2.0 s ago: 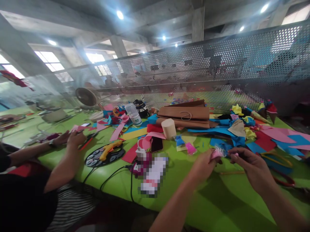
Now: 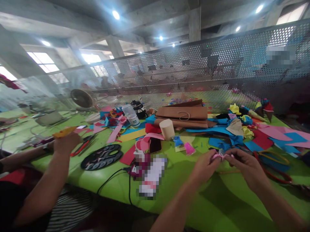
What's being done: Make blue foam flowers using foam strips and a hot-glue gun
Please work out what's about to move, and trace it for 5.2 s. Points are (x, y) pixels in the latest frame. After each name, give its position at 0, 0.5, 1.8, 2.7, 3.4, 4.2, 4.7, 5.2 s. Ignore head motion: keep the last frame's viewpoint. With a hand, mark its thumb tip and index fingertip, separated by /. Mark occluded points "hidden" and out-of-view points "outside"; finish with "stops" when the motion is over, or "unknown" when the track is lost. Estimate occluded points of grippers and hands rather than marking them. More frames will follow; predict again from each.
small clear bag of light pink clay: (218, 155) (210, 150) (173, 147) stops
left hand: (221, 159)/(217, 163) (212, 150)/(211, 156) (222, 153)/(226, 154) (216, 152)/(219, 150) (214, 158)/(222, 146) (211, 179)/(238, 167) (209, 180)/(224, 158) (198, 168)/(215, 152)
right hand: (225, 156)/(224, 156) (231, 153)/(230, 153) (223, 158)/(221, 157) (228, 154)/(223, 155) (206, 167)/(204, 141) (221, 177)/(224, 141) (219, 169)/(223, 139) (212, 161)/(213, 139)

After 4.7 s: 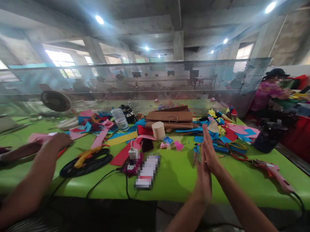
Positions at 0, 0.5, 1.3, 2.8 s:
left hand: (196, 154)/(205, 143) (188, 151)/(199, 141) (181, 149)/(189, 139) (178, 150)/(185, 139)
right hand: (202, 146)/(203, 129) (197, 146)/(197, 131) (183, 159)/(183, 141) (183, 146)/(181, 133)

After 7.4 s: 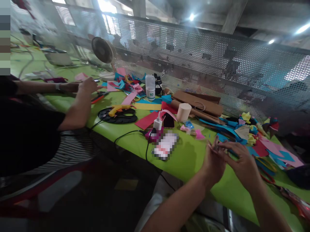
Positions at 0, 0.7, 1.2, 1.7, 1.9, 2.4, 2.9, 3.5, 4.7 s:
light pink clay piece: (216, 147) (248, 159) (241, 159) (233, 152) (231, 151) (229, 148) (227, 148) (226, 150) (224, 152)
blue foam swirl on brown cone with pink tip: hidden (217, 148) (219, 147) (227, 141) (229, 142) (229, 142) (229, 143) (229, 143) (228, 146)
left hand: (209, 141)/(221, 136) (220, 148)/(214, 144) (217, 153)/(212, 148) (230, 150)/(226, 139) (230, 152)/(227, 141) (226, 149)/(226, 149) (229, 149)/(225, 147) (225, 146)/(223, 149) (222, 145)/(220, 155)
right hand: (219, 150)/(218, 144) (251, 159)/(247, 157) (246, 159)/(241, 160) (240, 158)/(237, 156) (238, 157)/(235, 154) (235, 154)/(233, 153) (233, 154)/(232, 154) (232, 156)/(230, 155) (230, 157)/(230, 158)

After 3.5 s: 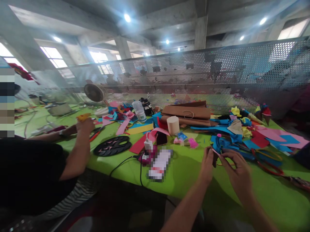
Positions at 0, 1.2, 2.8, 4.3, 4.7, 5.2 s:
light pink clay piece: (216, 153) (215, 155) (213, 158) (215, 160) stops
blue foam swirl on brown cone with pink tip: (216, 145) (217, 148) (216, 151) (220, 155) (222, 154) (218, 152)
left hand: (212, 149)/(215, 152) (210, 149)/(214, 159) (212, 149)/(218, 156) (213, 151)/(215, 159) (213, 151)/(215, 156) (210, 149)/(216, 161)
right hand: (222, 157)/(221, 157) (221, 160)/(221, 160) (222, 163)/(222, 163) (224, 162)/(224, 162) (224, 161)/(225, 162) (229, 162)/(229, 161)

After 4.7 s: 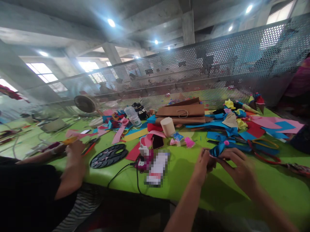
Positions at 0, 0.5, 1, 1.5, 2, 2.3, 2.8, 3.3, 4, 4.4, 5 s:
light pink clay piece: (213, 157) (211, 155) (211, 156) (211, 155) (211, 155) (214, 155) (221, 158) (223, 162) (223, 165) (222, 165) (221, 172)
blue foam swirl on brown cone with pink tip: (217, 151) (212, 149) (215, 150) (214, 149) (214, 150) (223, 154) (228, 154) (229, 157) (229, 160) (229, 161) (228, 167)
left hand: (207, 149)/(211, 153) (204, 147)/(211, 158) (206, 149)/(212, 160) (204, 148)/(213, 159) (204, 149)/(213, 153) (221, 160)/(218, 151) (220, 160)/(221, 150) (221, 162)/(221, 154) (220, 162)/(222, 157) (217, 158)/(222, 157) (220, 161)/(223, 159)
right hand: (219, 157)/(219, 159) (223, 158)/(223, 157) (217, 156)/(219, 157) (219, 156)/(221, 157) (224, 156)/(220, 152) (229, 161)/(227, 156) (229, 157)/(228, 153) (232, 160)/(229, 156) (232, 163)/(228, 160) (232, 165)/(229, 160) (229, 171)/(228, 169)

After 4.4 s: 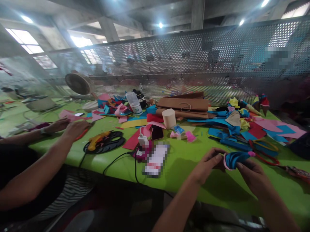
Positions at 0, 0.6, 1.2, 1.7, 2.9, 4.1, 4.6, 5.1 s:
light pink clay piece: (226, 163) (223, 169) (221, 162) (220, 160) (219, 157) (223, 153) (219, 154) (219, 152)
blue foam swirl on brown cone with pink tip: (233, 160) (231, 165) (225, 155) (224, 152) (224, 150) (231, 149) (224, 147) (224, 146)
left hand: (223, 156)/(226, 155) (226, 159)/(227, 157) (217, 150)/(222, 151) (216, 149)/(222, 146) (215, 150)/(223, 146) (223, 155)/(221, 142) (216, 150)/(220, 145) (216, 150)/(219, 149)
right hand: (235, 163)/(232, 158) (232, 168)/(229, 167) (232, 162)/(229, 151) (222, 164)/(224, 149) (222, 160)/(224, 148) (228, 155)/(228, 146) (225, 156)/(225, 148) (223, 156)/(224, 147)

